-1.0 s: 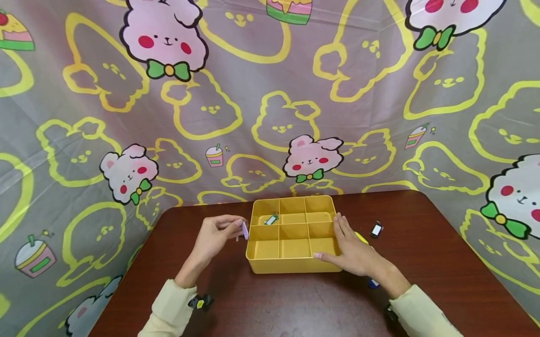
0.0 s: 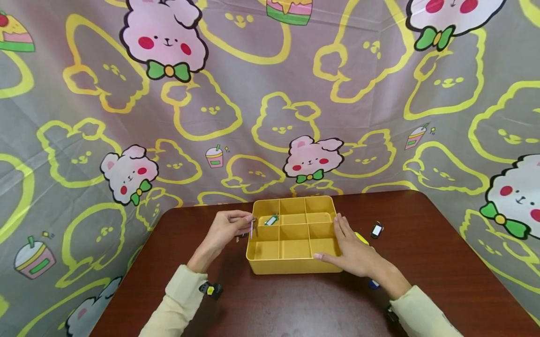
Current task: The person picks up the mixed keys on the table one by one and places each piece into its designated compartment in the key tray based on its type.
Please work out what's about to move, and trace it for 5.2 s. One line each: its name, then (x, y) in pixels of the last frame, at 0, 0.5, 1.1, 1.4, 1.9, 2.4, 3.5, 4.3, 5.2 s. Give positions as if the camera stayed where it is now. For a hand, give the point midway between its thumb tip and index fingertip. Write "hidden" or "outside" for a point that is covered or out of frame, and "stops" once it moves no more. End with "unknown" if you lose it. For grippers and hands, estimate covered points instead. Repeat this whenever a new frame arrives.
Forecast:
key with lilac tag: (251, 228) (257, 229) (258, 227) (258, 228) (261, 232) (273, 253) stops
left hand: (252, 218) (257, 219) (260, 217) (261, 217) (264, 222) (264, 222) (237, 210) (227, 218) (224, 228)

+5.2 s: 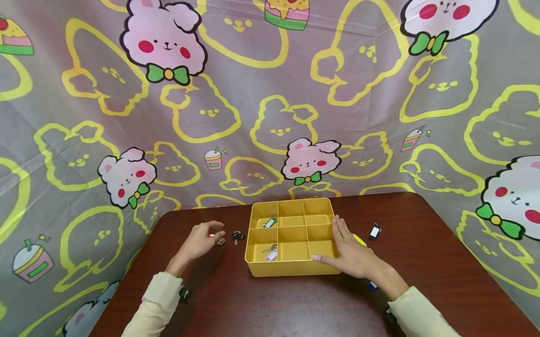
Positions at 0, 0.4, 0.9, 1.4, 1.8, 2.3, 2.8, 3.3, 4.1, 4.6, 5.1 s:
key with red tag: (219, 241) (219, 241) (219, 241) (220, 239) (220, 239) (218, 238) (222, 239) (224, 239) (224, 235) (227, 231) (233, 227)
left hand: (223, 230) (218, 236) (217, 241) (215, 243) (214, 246) (214, 246) (216, 246) (214, 246) (215, 238) (215, 233) (218, 224)

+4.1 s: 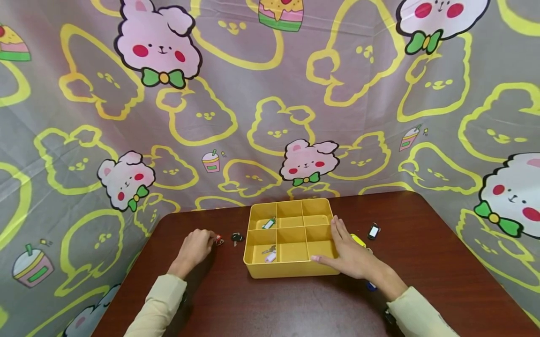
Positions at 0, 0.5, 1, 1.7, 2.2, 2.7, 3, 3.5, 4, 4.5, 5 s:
key with red tag: (219, 240) (220, 236) (224, 231) (226, 224) (230, 219) (235, 215) (238, 212) (244, 208) (248, 205) (255, 203) (261, 201)
left hand: (214, 240) (214, 235) (217, 226) (221, 219) (224, 214) (229, 210) (232, 205) (236, 201) (241, 199) (248, 196) (256, 195)

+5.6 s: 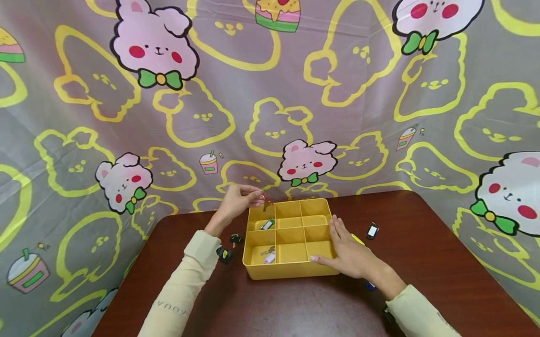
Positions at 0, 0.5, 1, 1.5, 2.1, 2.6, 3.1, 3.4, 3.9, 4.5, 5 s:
key with red tag: (267, 200) (274, 199) (280, 200) (282, 201) (288, 204) (290, 203) (290, 203) (292, 223) stops
left hand: (261, 192) (268, 189) (272, 191) (277, 194) (283, 196) (285, 195) (287, 198) (286, 197) (286, 196) (276, 200) (269, 201)

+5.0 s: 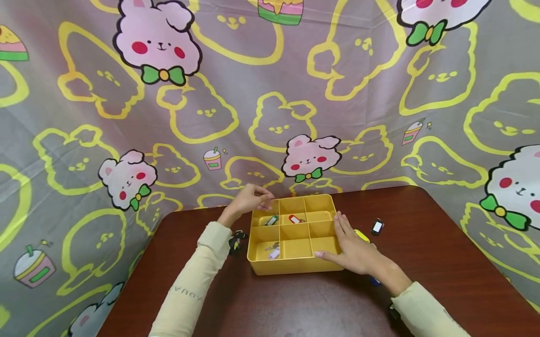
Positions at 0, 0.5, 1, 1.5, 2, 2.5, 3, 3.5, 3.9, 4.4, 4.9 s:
left hand: (273, 198) (267, 202) (265, 205) (259, 212) (248, 216) (242, 222) (237, 227) (237, 230) (238, 234) (238, 236) (237, 238)

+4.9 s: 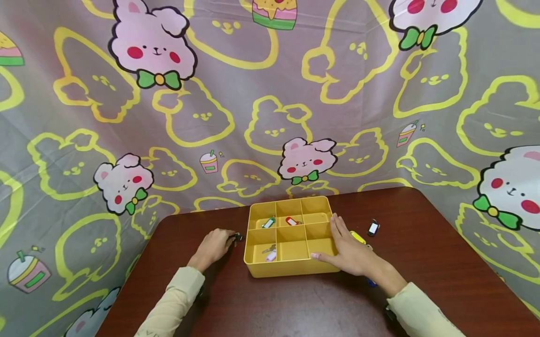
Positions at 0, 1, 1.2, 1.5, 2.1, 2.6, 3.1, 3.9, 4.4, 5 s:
key with black tag: (237, 237) (238, 237) (239, 237) (238, 236) (240, 235) (241, 234) (239, 234) (235, 228) (235, 225) (235, 219)
left hand: (233, 241) (233, 240) (232, 240) (230, 239) (230, 237) (234, 230) (235, 228) (233, 223) (232, 218) (232, 214)

